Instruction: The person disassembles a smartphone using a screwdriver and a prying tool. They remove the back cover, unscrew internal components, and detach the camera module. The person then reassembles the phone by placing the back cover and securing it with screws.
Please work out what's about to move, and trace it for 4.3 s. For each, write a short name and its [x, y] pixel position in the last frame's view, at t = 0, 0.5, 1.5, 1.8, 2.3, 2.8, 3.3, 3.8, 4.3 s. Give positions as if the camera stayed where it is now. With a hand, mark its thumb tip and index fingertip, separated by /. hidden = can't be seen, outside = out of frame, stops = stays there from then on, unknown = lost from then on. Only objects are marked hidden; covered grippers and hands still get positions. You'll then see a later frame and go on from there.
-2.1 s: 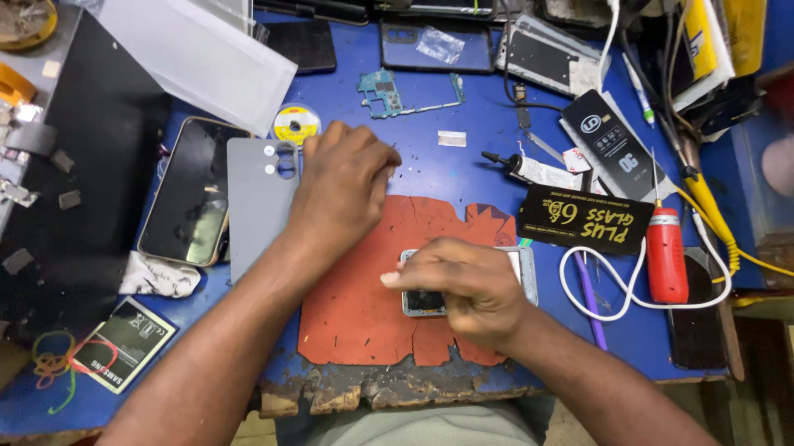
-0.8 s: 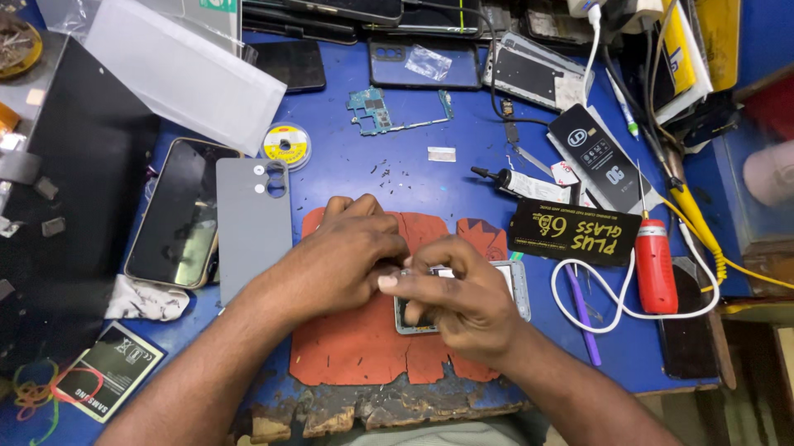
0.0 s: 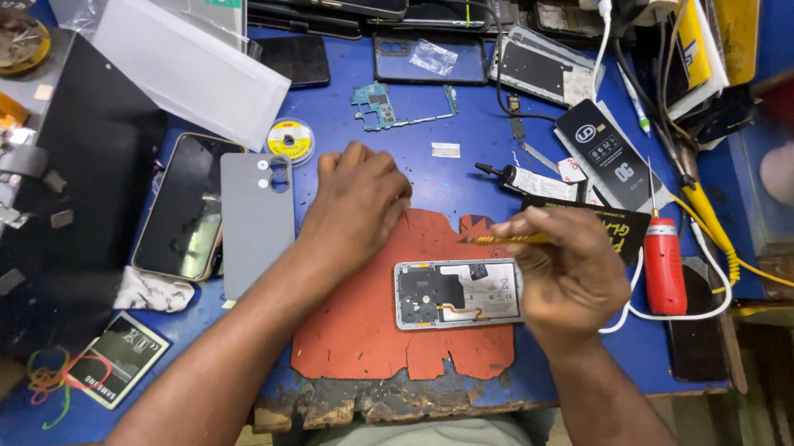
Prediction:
smartphone with back cover removed: [460, 294] [460, 294] [453, 250] [448, 204] [320, 206] [266, 186] [201, 169] outside outside
thin yellow screwdriver: [511, 239] [599, 251] hidden hidden hidden hidden hidden hidden hidden
left hand: [403, 206]/[404, 198] [371, 204]/[376, 195] [358, 304]/[345, 254] outside outside outside outside outside outside
right hand: [513, 236]/[530, 214] [588, 249]/[625, 221] [496, 277]/[493, 251] [471, 234]/[442, 201] [357, 233]/[324, 194] [312, 210]/[284, 180] [244, 189]/[217, 152] outside [25, 216]/[8, 159]

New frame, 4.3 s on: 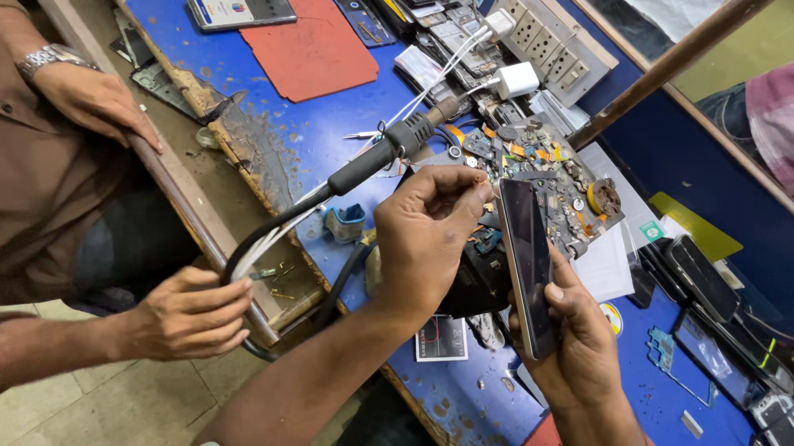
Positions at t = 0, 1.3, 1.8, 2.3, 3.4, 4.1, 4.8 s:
smartphone with back cover removed: [527, 268] [526, 267] [520, 268] [522, 270] outside outside outside
small SIM card tray: hidden hidden [475, 194] [477, 194] [617, 411] outside [643, 403]
left hand: [485, 190]/[481, 180] [482, 197]/[473, 194] [467, 206]/[463, 198] [473, 207]/[469, 202] [610, 409]/[619, 408] [645, 445]/outside [647, 399]/[643, 387]
right hand: [557, 289]/[533, 239] [536, 298]/[546, 240] [522, 306]/[554, 237] [524, 304]/[557, 240] outside outside outside

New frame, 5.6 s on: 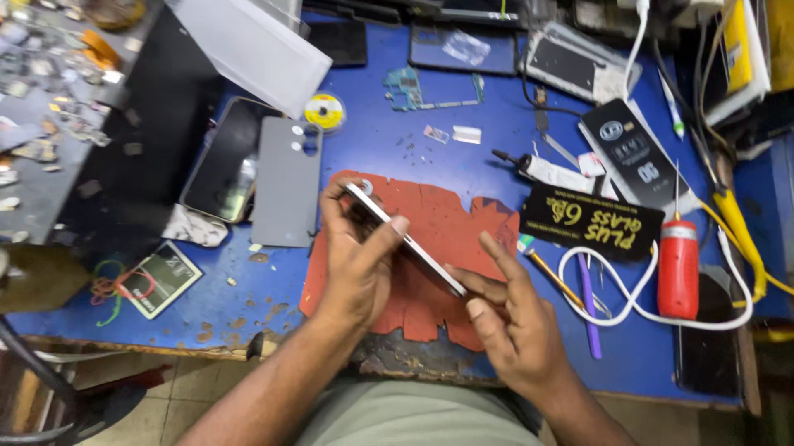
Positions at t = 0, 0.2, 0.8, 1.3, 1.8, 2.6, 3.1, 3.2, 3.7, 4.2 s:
smartphone with back cover removed: [404, 239] [405, 238] [405, 244] [411, 245] [420, 248] [421, 250] [444, 251] [450, 255] [463, 263] [440, 230]
left hand: [404, 226]/[358, 185] [399, 227]/[356, 187] [402, 232]/[355, 189] [417, 238]/[366, 188] [430, 260]/[389, 206] [458, 277]/[416, 226] [452, 274]/[450, 225] [451, 278]/[458, 225] [475, 277]/[491, 213] [389, 216]/[379, 182]
right hand: [471, 301]/[488, 234] [479, 301]/[496, 240] [464, 302]/[483, 250] [468, 299]/[470, 243] [448, 275]/[449, 233] [433, 253]/[437, 227] [483, 264]/[478, 236] [489, 269]/[478, 239] [486, 268]/[490, 250] [538, 274]/[535, 253]

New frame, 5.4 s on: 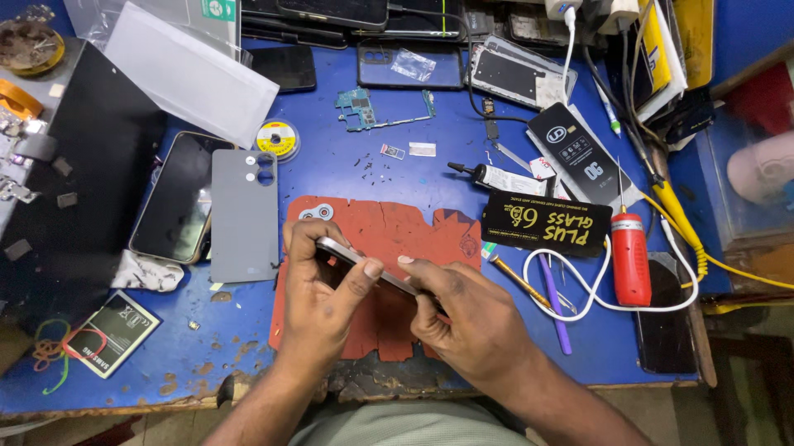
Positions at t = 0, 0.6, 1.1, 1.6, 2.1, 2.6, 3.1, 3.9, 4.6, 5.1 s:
smartphone with back cover removed: [375, 269] [370, 265] [388, 277] [390, 276] [390, 294] [395, 295] [407, 291] [404, 289] [402, 304] [358, 307]
left hand: [376, 262]/[344, 245] [390, 275]/[354, 247] [388, 285]/[367, 250] [425, 285]/[407, 251] [390, 299]/[410, 264] [431, 308]/[462, 296] [435, 310]/[431, 270] [434, 307]/[425, 269] [431, 313]/[404, 272] [306, 351]/[325, 225]
right hand: [416, 293]/[409, 258] [397, 278]/[394, 242] [394, 279]/[398, 238] [403, 283]/[418, 247] [418, 304]/[428, 267] [421, 331]/[439, 266] [443, 307]/[445, 251] [449, 312]/[452, 261] [469, 311]/[472, 248] [387, 368]/[389, 294]

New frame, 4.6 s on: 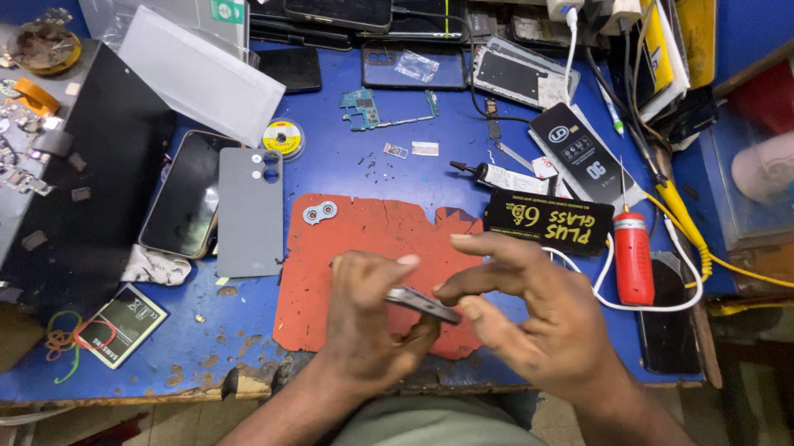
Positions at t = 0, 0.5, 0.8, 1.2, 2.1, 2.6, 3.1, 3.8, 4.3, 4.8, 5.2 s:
smartphone with back cover removed: [403, 297] [357, 300] [368, 285] [362, 284] [373, 291] stops
thin yellow screwdriver: [524, 281] [524, 281] [524, 281] [519, 274] [474, 273] [471, 271] [466, 267] [442, 267] [431, 261] [441, 261] [439, 263]
left hand: [432, 309]/[404, 265] [308, 341]/[328, 219] [327, 291]/[358, 206] [373, 253]/[379, 242] [410, 330]/[413, 250] [411, 328]/[412, 250] [412, 328]/[411, 253] [411, 328]/[411, 253] [410, 327]/[410, 253] [411, 328]/[410, 254] [419, 323]/[411, 254]
right hand: [469, 305]/[472, 242] [388, 362]/[390, 288] [385, 343]/[393, 276] [499, 283]/[503, 254] [467, 283]/[474, 253] [455, 282]/[465, 257] [452, 273]/[464, 239] [458, 281]/[431, 268] [454, 275]/[426, 262] [456, 272]/[432, 250] [468, 279]/[434, 248]

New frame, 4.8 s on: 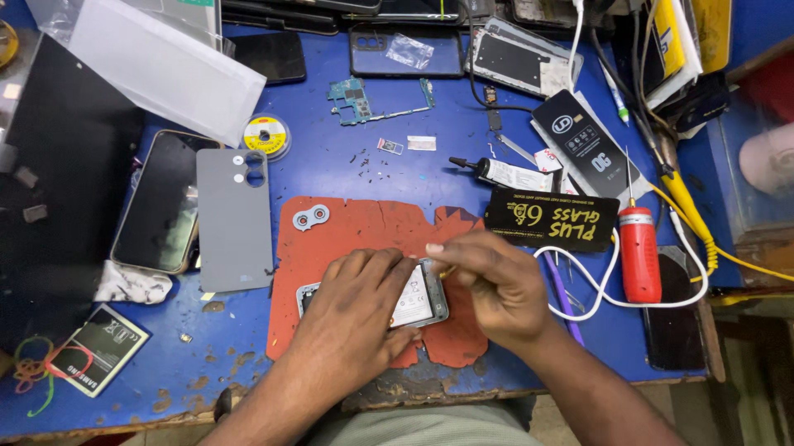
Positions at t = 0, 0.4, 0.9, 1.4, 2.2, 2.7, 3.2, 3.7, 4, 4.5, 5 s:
smartphone with back cover removed: [373, 301] [373, 299] [374, 302] [376, 306] [371, 305] [375, 304] [373, 301] [369, 285] [356, 274] [342, 281] [346, 289]
thin yellow screwdriver: [444, 266] [441, 267] [451, 273] [528, 269] [528, 263] stops
left hand: [413, 336]/[410, 258] [421, 331]/[412, 258] [424, 296]/[425, 268] [375, 181]/[385, 171] [354, 357]/[340, 282] [351, 359]/[338, 288] [351, 354]/[331, 284] [350, 316]/[317, 260] [318, 278]/[269, 224] [302, 268]/[284, 240] [294, 273]/[291, 238]
right hand: [459, 275]/[434, 257] [471, 281]/[437, 253] [477, 286]/[450, 261] [527, 275]/[515, 250] [436, 339]/[422, 267] [439, 334]/[412, 277] [445, 327]/[414, 274] [438, 298]/[414, 270] [431, 297]/[411, 266] [443, 301]/[441, 258] [432, 314]/[448, 287]

